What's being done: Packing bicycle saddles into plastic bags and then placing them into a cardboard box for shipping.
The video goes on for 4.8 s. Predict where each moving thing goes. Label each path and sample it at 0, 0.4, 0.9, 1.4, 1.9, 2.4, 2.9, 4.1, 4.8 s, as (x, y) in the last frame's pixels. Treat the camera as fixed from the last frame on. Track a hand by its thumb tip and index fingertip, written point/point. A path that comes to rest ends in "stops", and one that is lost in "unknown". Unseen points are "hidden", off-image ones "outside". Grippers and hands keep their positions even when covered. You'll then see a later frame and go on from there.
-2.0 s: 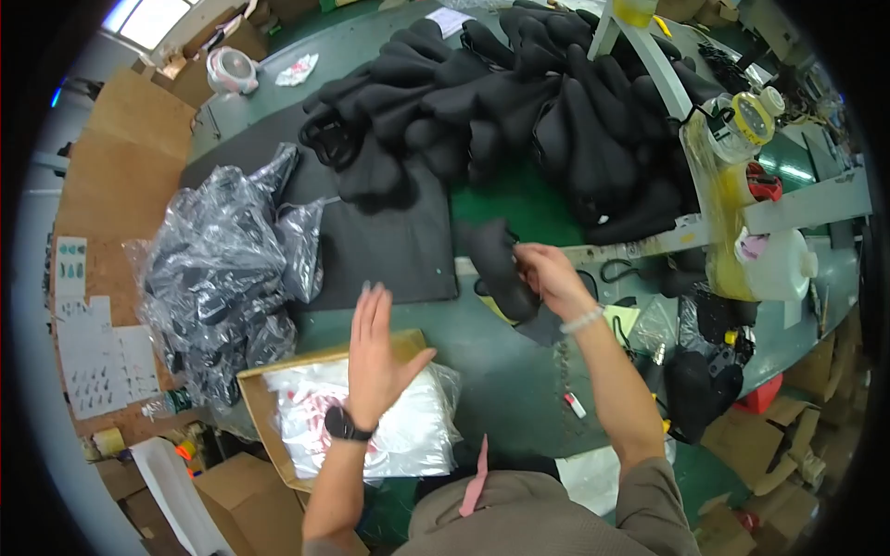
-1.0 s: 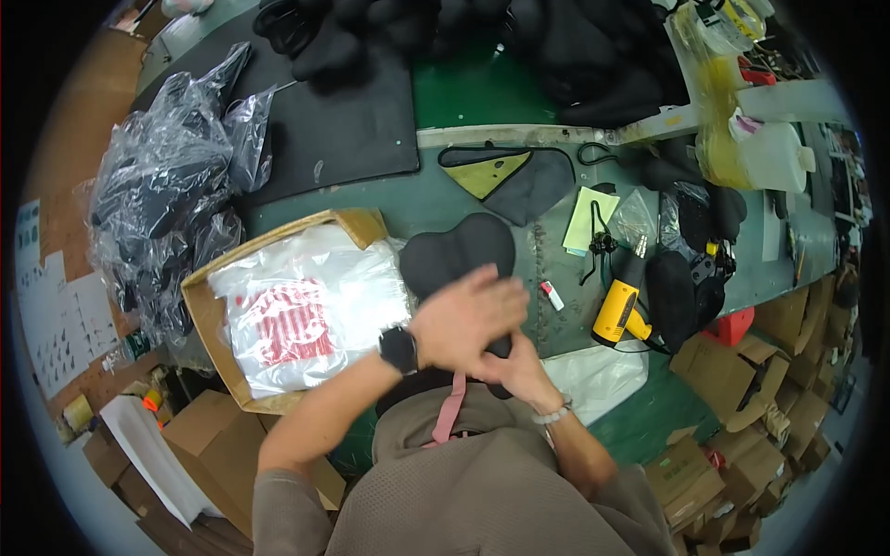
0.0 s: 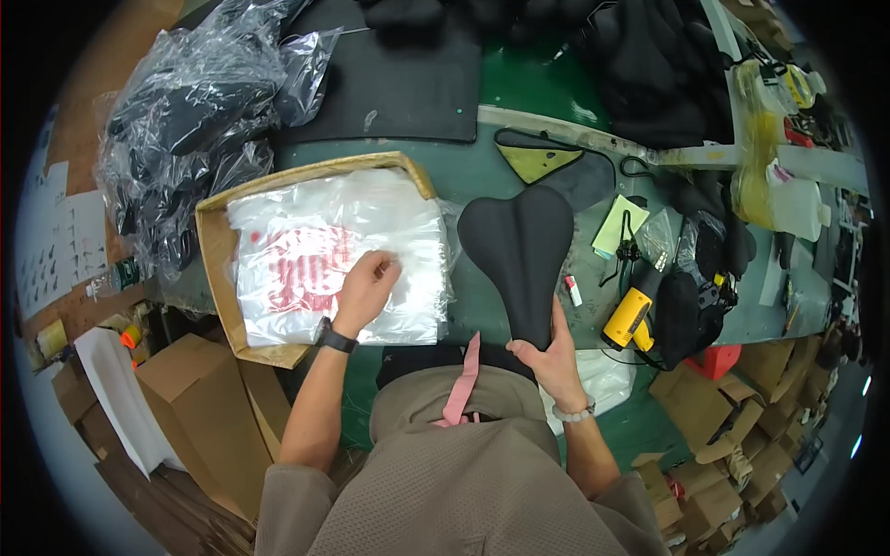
black bicycle saddle: (521, 254) (524, 258) (425, 268) (428, 178) (211, 111) stops
black bicycle saddle: (654, 58) (654, 58) (654, 58) (654, 58) (654, 58) (632, 65) (516, 246) (517, 255) (515, 254)
black scissors: (627, 247) (627, 247) (627, 247) (627, 247) (627, 247) (627, 247) (627, 247) (535, 316) (528, 313)
clear plastic bag with red print: (341, 261) (343, 263) (352, 256) (440, 196) (211, 110) stops
left hand: (402, 270)/(393, 268) (401, 274)/(405, 271) (351, 268)/(357, 265) (389, 351)/(392, 329) (171, 134)/(199, 125) (501, 225)/(498, 207) (518, 217)/(491, 212) (516, 199)/(488, 199) (516, 198)/(487, 198)
right hand: (515, 342)/(545, 286) (504, 354)/(534, 300) (450, 344)/(448, 283) (431, 285)/(435, 250) (561, 107)/(580, 94) (631, 61)/(657, 63) (548, 247)/(574, 227) (534, 351)/(546, 306) (524, 346)/(543, 305)

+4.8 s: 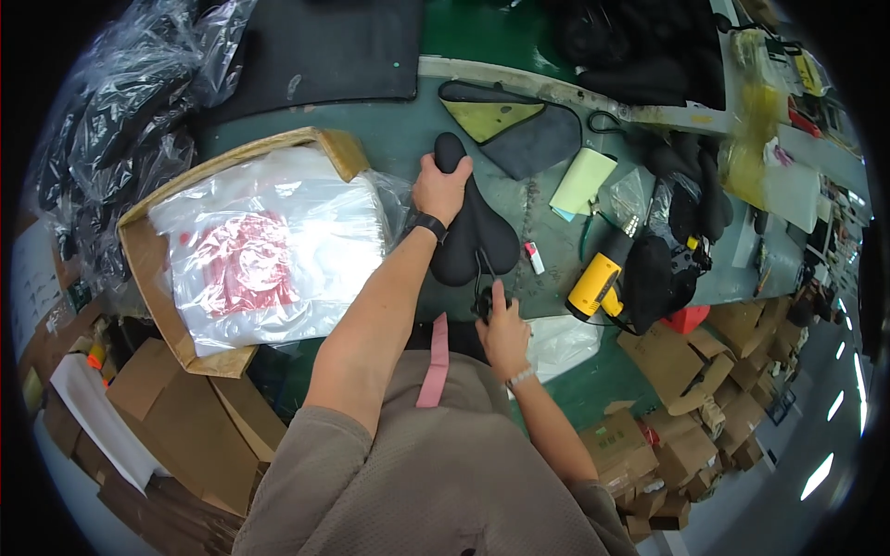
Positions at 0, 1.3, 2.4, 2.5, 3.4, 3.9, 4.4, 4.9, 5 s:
black bicycle saddle: (467, 222) (469, 241) (499, 272) (499, 273) (447, 259) (292, 262) (220, 171) hidden hidden
black scissors: (485, 285) (576, 156) stops
clear plastic bag with red print: (271, 253) (271, 253) (271, 253) (271, 253) (255, 264) (211, 328) (240, 191) hidden hidden
left hand: (467, 159)/(434, 159) (350, 249)/(342, 246) (452, 290)/(374, 193) (432, 278)/(384, 194) (338, 250)/(345, 249) (382, 331)/(382, 313) (286, 268)/(297, 246) (164, 160)/(159, 152) (292, 195)/(287, 181)
right hand: (483, 321)/(501, 276) (539, 162)/(537, 162) (646, 247)/(642, 231) (637, 253)/(631, 238) (456, 331)/(494, 283) (397, 317)/(392, 265) (293, 290)/(306, 227) (508, 32)/(551, 23) outside

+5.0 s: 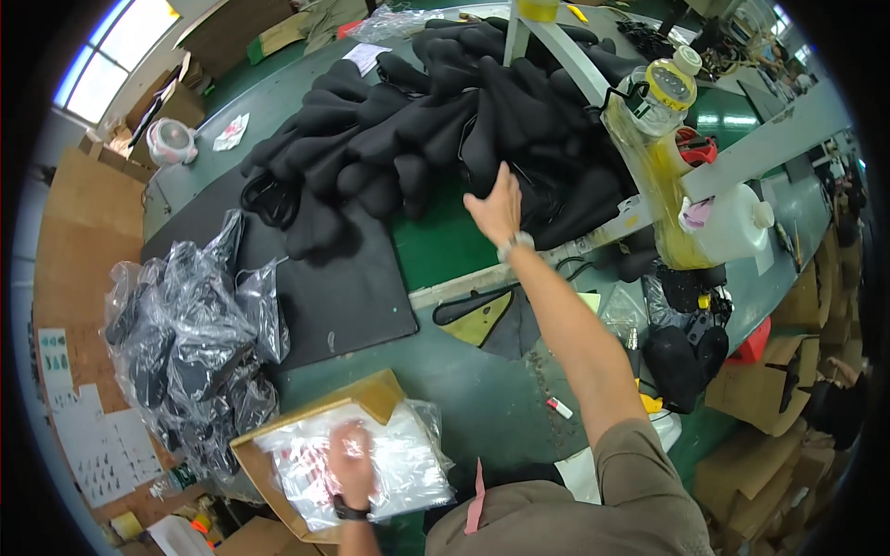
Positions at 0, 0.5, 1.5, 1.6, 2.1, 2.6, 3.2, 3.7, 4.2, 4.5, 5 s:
black bicycle saddle: (481, 146) (509, 359) (492, 415) (488, 411) (491, 409) (495, 403) (498, 401) (493, 407) (494, 403) (490, 424) (396, 468)
black scissors: (559, 316) (559, 316) (559, 316) (559, 316) (562, 321) (492, 409) (495, 408) (530, 348) hidden hidden hidden
left hand: (357, 434)/(351, 427) (485, 392)/(462, 344) (479, 412)/(445, 402) (492, 430)/(481, 430) (497, 432)/(516, 438) (498, 432)/(523, 431) (502, 428)/(530, 429) (498, 440)/(506, 439) (420, 445)/(410, 451) (399, 457)/(403, 461) (358, 445)/(366, 443)
right hand: (472, 199)/(505, 166) (553, 329)/(530, 337) (507, 457)/(502, 456) (506, 449)/(507, 452) (570, 345)/(583, 312) (498, 438)/(500, 399) (502, 437)/(508, 398) (521, 379)/(539, 343) (504, 441)/(507, 437) (494, 467)/(508, 443) (449, 498)/(433, 467)

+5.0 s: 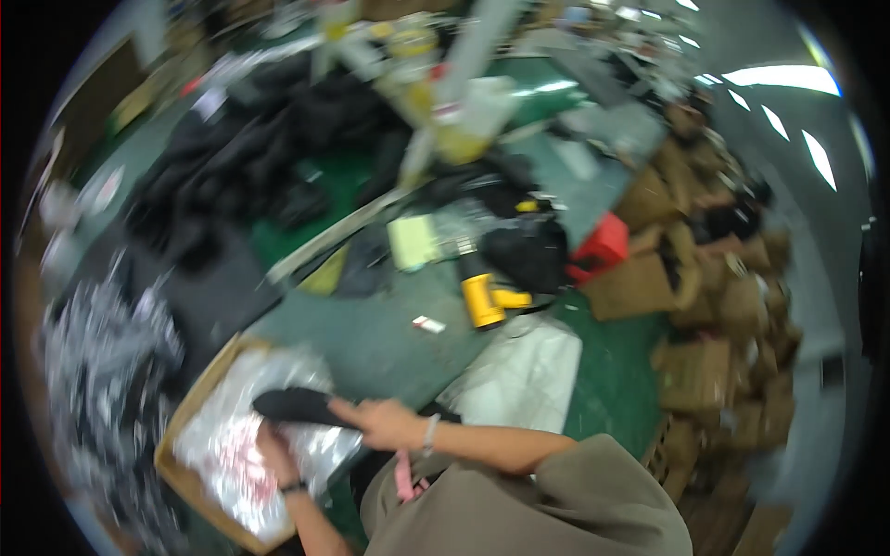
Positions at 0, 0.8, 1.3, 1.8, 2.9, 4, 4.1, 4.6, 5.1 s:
black bicycle saddle: (303, 407) (273, 362) (78, 397) hidden hidden hidden hidden hidden hidden
black bicycle saddle: (295, 202) (295, 202) (295, 202) (309, 182) (374, 258) (377, 339) (377, 337) (376, 337) (367, 342)
clear plastic bag with red print: (264, 434) (287, 367) (80, 397) hidden hidden hidden hidden hidden hidden
left hand: (269, 421)/(276, 416) (316, 443)/(331, 434) (86, 460)/(88, 438) (360, 407)/(354, 405) (357, 306)/(312, 267) (406, 363)/(390, 366) (401, 366)/(383, 368) (318, 395)/(305, 405) (304, 396)/(308, 398)
right hand: (368, 429)/(337, 395) (324, 422)/(317, 388) (359, 397)/(352, 380) (316, 213)/(327, 189) (399, 255)/(400, 289) (372, 314)/(398, 294) (379, 311)/(406, 297) (404, 362)/(406, 367) (403, 387)/(404, 363)

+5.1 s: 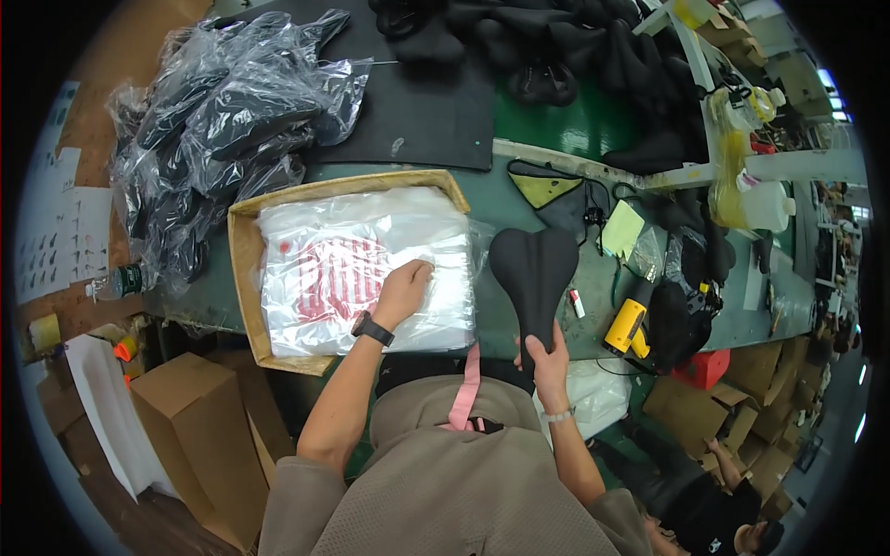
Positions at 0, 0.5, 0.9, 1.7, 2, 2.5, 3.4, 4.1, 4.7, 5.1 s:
black bicycle saddle: (534, 275) (473, 251) (443, 279) (400, 212) (189, 120) (192, 109) (192, 109) (192, 109) hidden hidden
black bicycle saddle: (651, 153) (651, 153) (651, 153) (651, 153) (651, 153) (644, 135) (547, 269) (526, 289) (423, 280) (491, 209)
clear plastic bag with red print: (369, 271) (368, 275) (381, 268) (420, 226) (191, 118) (193, 110) (193, 110) (193, 110) hidden hidden
clear plastic bag with red print: hidden hidden hidden (373, 275) (373, 275) (373, 275) (373, 275) (372, 275) (379, 269) (504, 211)
left hand: (430, 268)/(428, 271) (424, 273)/(423, 280) (370, 260)/(380, 263) (433, 240)/(444, 232) (204, 131)/(232, 136) (450, 207)/(444, 187) (443, 215)/(430, 230) (415, 274)/(417, 274) (349, 247)/(357, 254) (447, 387)/(451, 384)
right hand: (528, 336)/(538, 316) (480, 339)/(511, 292) (474, 342)/(484, 296) (480, 282)/(481, 244) (611, 163)/(628, 175) (611, 153)/(615, 168) (547, 337)/(576, 303) (526, 345)/(535, 319) (461, 337)/(459, 288) (537, 303)/(504, 270)

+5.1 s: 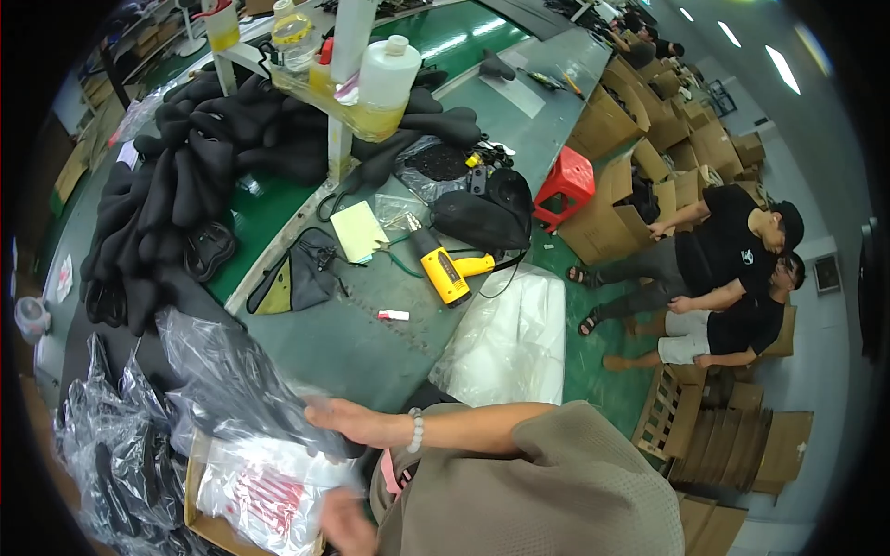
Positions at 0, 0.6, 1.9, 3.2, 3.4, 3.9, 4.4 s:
black bicycle saddle: (243, 382) (133, 452) (168, 337) stops
black bicycle saddle: (289, 160) (289, 160) (306, 386) (343, 358) (314, 348) (299, 416) (269, 371)
clear plastic bag with red print: (239, 385) (145, 445) (173, 343) stops
clear plastic bag with red print: (271, 493) (271, 493) (271, 493) (280, 461) (282, 461) (278, 461) (235, 412)
left hand: (346, 498)/(350, 492) (153, 483)/(158, 465) (291, 409)/(301, 394) (298, 433)/(302, 432) (298, 436)/(304, 432) (261, 462)/(270, 454) (336, 479)/(323, 473)
right hand: (304, 414)/(287, 405) (329, 319)/(326, 306) (353, 353)/(336, 318) (381, 363)/(385, 365) (372, 389)/(362, 356) (357, 427)/(321, 389) (332, 349)/(321, 371)

